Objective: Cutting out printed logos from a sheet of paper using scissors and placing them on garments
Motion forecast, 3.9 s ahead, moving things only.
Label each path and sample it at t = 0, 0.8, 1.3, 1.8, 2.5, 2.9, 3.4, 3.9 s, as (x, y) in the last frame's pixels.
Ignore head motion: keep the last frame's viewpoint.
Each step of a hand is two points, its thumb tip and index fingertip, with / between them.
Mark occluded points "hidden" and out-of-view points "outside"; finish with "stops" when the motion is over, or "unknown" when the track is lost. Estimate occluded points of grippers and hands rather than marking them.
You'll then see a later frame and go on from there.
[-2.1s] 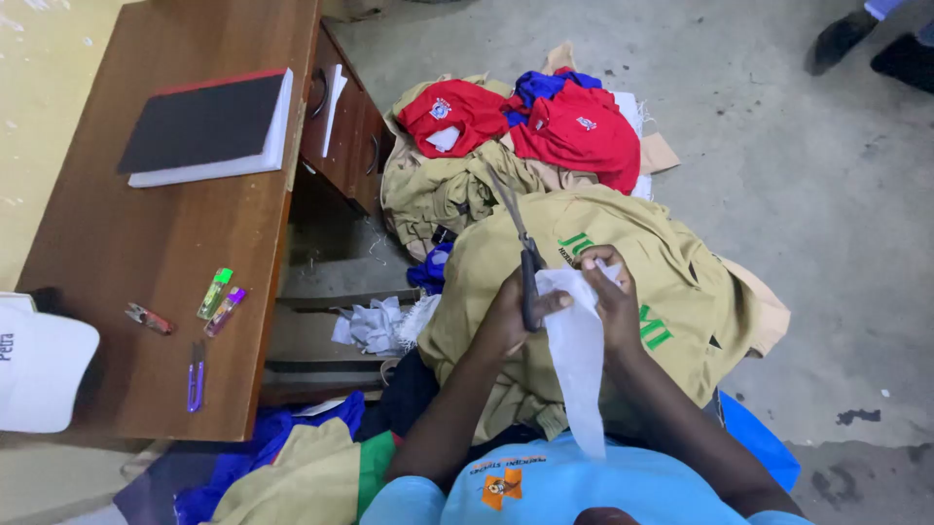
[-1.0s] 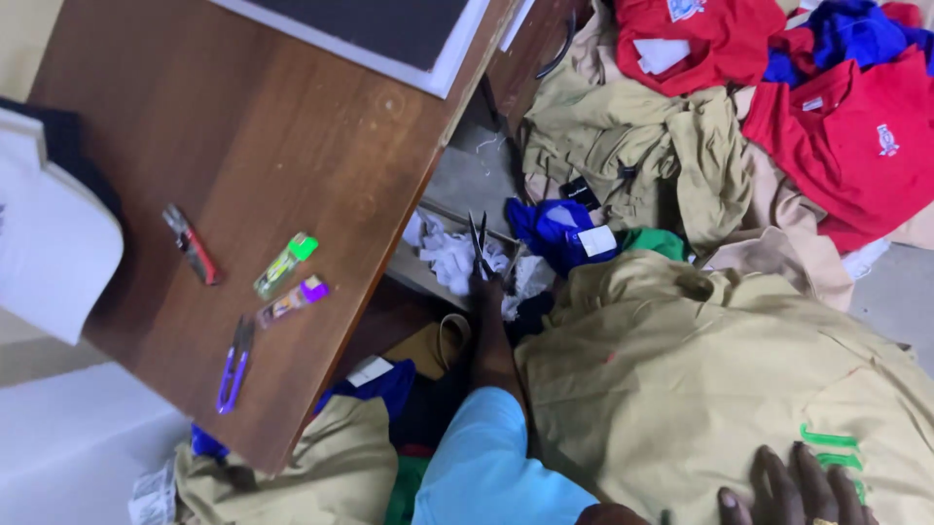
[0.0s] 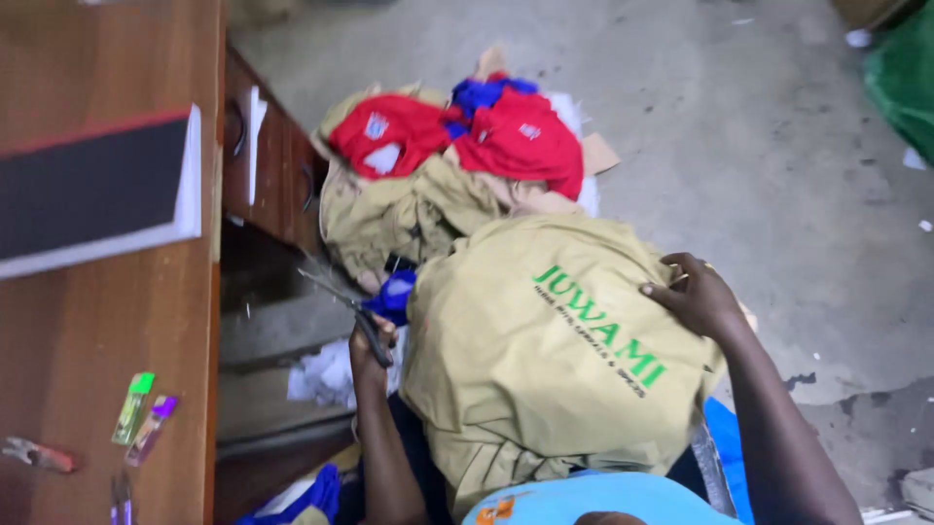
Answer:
black-handled scissors: (358, 311) (515, 326) (422, 337) (297, 365) (442, 368) (404, 413) (561, 332) (624, 360)
khaki shirt with green logos: (562, 335) (596, 304) (564, 317) (501, 226) (557, 278) (585, 306) (581, 315) (577, 304)
small white paper backing around round logo: hidden hidden hidden hidden (592, 299) (606, 327) (628, 369) hidden
left hand: (391, 321)/(381, 322) (550, 370)/(558, 352) (571, 357)/(553, 360) (464, 351)/(453, 310) (468, 430)/(476, 428) (392, 463)/(379, 455) (586, 370)/(550, 305) (665, 444)/(651, 409)
right hand: (648, 296)/(666, 266) (622, 384)/(621, 372) (613, 375)/(612, 331) (765, 207)/(750, 193) (593, 357)/(618, 341) (802, 363)/(781, 336) (731, 361)/(787, 341) (632, 371)/(611, 363)

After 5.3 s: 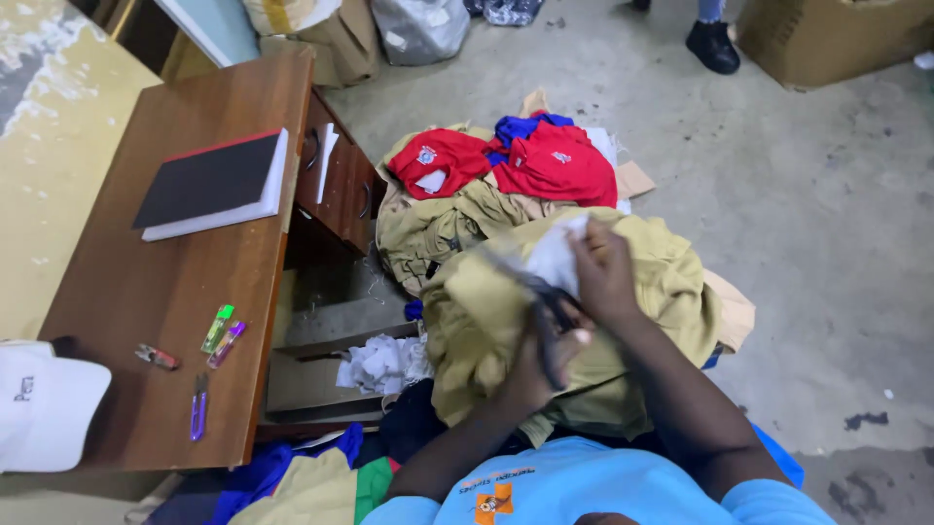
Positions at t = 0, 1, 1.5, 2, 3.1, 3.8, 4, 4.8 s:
black-handled scissors: (540, 296) (518, 293) (510, 280) (458, 220) (519, 272) (533, 392) (537, 391) (543, 365)
khaki shirt with green logos: (576, 314) (578, 321) (573, 322) (584, 313) (577, 297) (561, 298) (567, 295) (555, 300)
small white paper backing around round logo: (559, 251) (594, 253) (574, 272) (563, 231) (568, 253) (611, 255) (576, 270) (603, 271)
left hand: (583, 333)/(568, 315) (556, 310)/(528, 285) (538, 295)/(510, 276) (515, 254)/(519, 231) (566, 306)/(555, 291) (541, 408)/(540, 410) (529, 436)/(525, 428) (540, 412)/(538, 415)
right hand: (570, 230)/(573, 251) (609, 237)/(612, 232) (591, 277)/(609, 250) (556, 310)/(563, 293) (581, 284)/(570, 256) (616, 272)/(609, 274) (587, 304)/(599, 322) (601, 300)/(591, 301)

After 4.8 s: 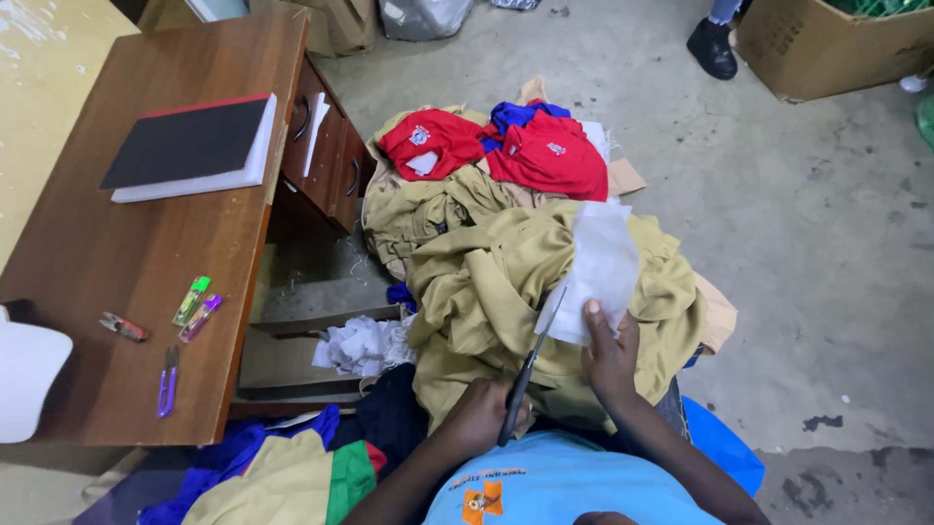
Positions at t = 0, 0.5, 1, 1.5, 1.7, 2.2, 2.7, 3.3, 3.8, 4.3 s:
black-handled scissors: (530, 362) (533, 346) (534, 337) (500, 341) (494, 345) (515, 365) (514, 369) (496, 356) (506, 358) (499, 363)
small white paper backing around round logo: (598, 273) (581, 285) (568, 298) (582, 310) (567, 315) (564, 325) (559, 336) (581, 342) (610, 308) (581, 331)
left hand: (524, 409)/(521, 412) (533, 392)/(520, 379) (536, 380)/(523, 379) (451, 354)/(451, 358) (439, 370)/(443, 360) (455, 400)/(457, 380) (454, 399)/(453, 385) (451, 375)/(447, 370) (463, 402)/(467, 395) (448, 408)/(451, 403)
right hand: (594, 302)/(583, 302) (578, 324)/(577, 349) (572, 336)/(567, 355) (628, 286)/(578, 286) (559, 312)/(568, 314) (553, 319)/(561, 328) (542, 344)/(549, 347) (594, 285)/(558, 305) (598, 302)/(630, 307) (570, 337)/(568, 324)

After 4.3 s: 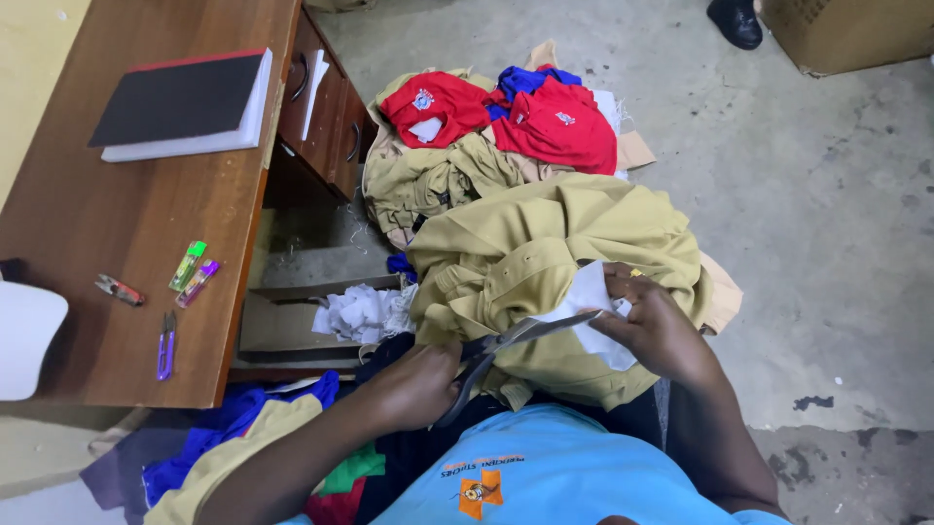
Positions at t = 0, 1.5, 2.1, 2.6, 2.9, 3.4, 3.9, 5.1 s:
black-handled scissors: (504, 340) (535, 340) (497, 266) (528, 218) (512, 221) (469, 201) (455, 194) (537, 297)
khaki shirt with green logos: (555, 270) (550, 284) (561, 287) (570, 284) (569, 289) (570, 281) (568, 284) (549, 282)
small white paper backing around round logo: (591, 311) (577, 295) (579, 290) (580, 306) (559, 301) (524, 288) (515, 264) (568, 242)
left hand: (451, 383)/(453, 378) (538, 401)/(538, 394) (522, 276)/(521, 255) (547, 272)/(544, 252) (543, 288)/(539, 265) (512, 250)/(507, 239) (499, 230)/(501, 231) (530, 344)/(523, 340)
right hand: (579, 316)/(577, 303) (574, 280)/(580, 258) (597, 253)/(599, 274) (616, 297)/(619, 318) (587, 260)/(588, 274) (570, 284)/(561, 255) (536, 294)/(544, 292) (577, 254)/(577, 282)

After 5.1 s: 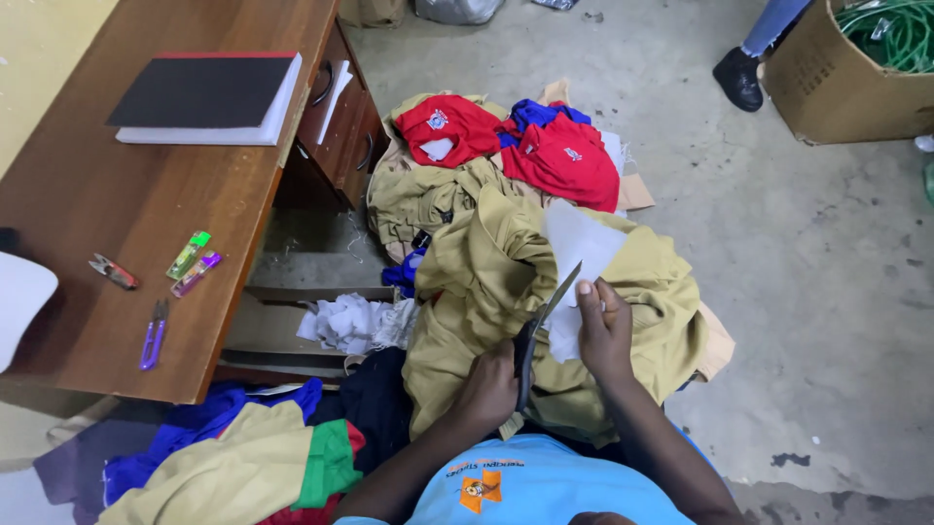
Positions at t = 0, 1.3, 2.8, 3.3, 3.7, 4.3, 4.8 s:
black-handled scissors: (537, 321) (495, 326) (483, 340) (460, 303) (464, 307) (404, 288) (329, 301)
khaki shirt with green logos: (555, 306) (565, 301) (562, 303) (562, 303) (562, 303) (562, 303) (514, 293)
small white paper backing around round logo: (576, 270) (560, 304) (509, 377) (530, 379) (527, 364) (448, 330) (324, 305)
left hand: (526, 367)/(519, 362) (465, 363)/(451, 346) (482, 391)/(475, 395) (517, 354)/(504, 331) (532, 363)/(504, 340) (465, 318)/(443, 326) (335, 299)/(322, 313)
right hand: (584, 282)/(581, 310) (548, 337)/(552, 313) (506, 363)/(506, 347) (495, 354)/(514, 363) (521, 349)/(535, 350) (460, 371)/(457, 326) (536, 281)/(541, 269)

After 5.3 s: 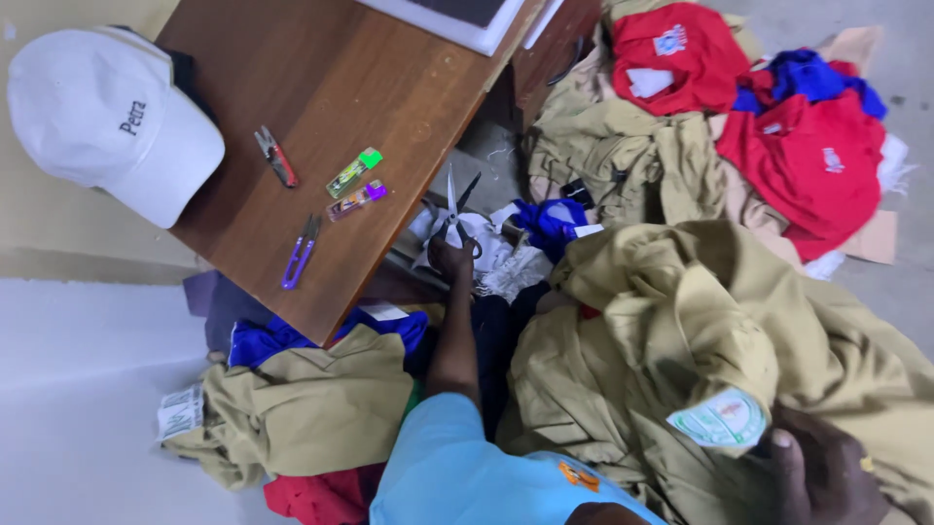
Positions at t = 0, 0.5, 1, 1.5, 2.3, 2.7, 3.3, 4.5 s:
black-handled scissors: (454, 219) (607, 291) (760, 300) (695, 278) (714, 312) (781, 375) (574, 258) outside
khaki shirt with green logos: (708, 372) (734, 397) (737, 394) (754, 378) (751, 428) (723, 456) (733, 453) (706, 479)
small white paper backing around round logo: (460, 241) (469, 277) stops
large white paper with JUWAMI lettering: hidden hidden hidden hidden outside outside (769, 349) (908, 453)
left hand: (477, 231)/(436, 232) (636, 338)/(632, 311) (738, 348)/(712, 325) (723, 360)/(721, 334) (677, 344)/(659, 323) (804, 433)/(790, 397) (663, 296)/(650, 265) outside
right hand: (777, 433)/(786, 410) outside (830, 424)/(887, 419) (766, 336)/(771, 323) outside outside (779, 491)/(932, 459) outside/(723, 508)

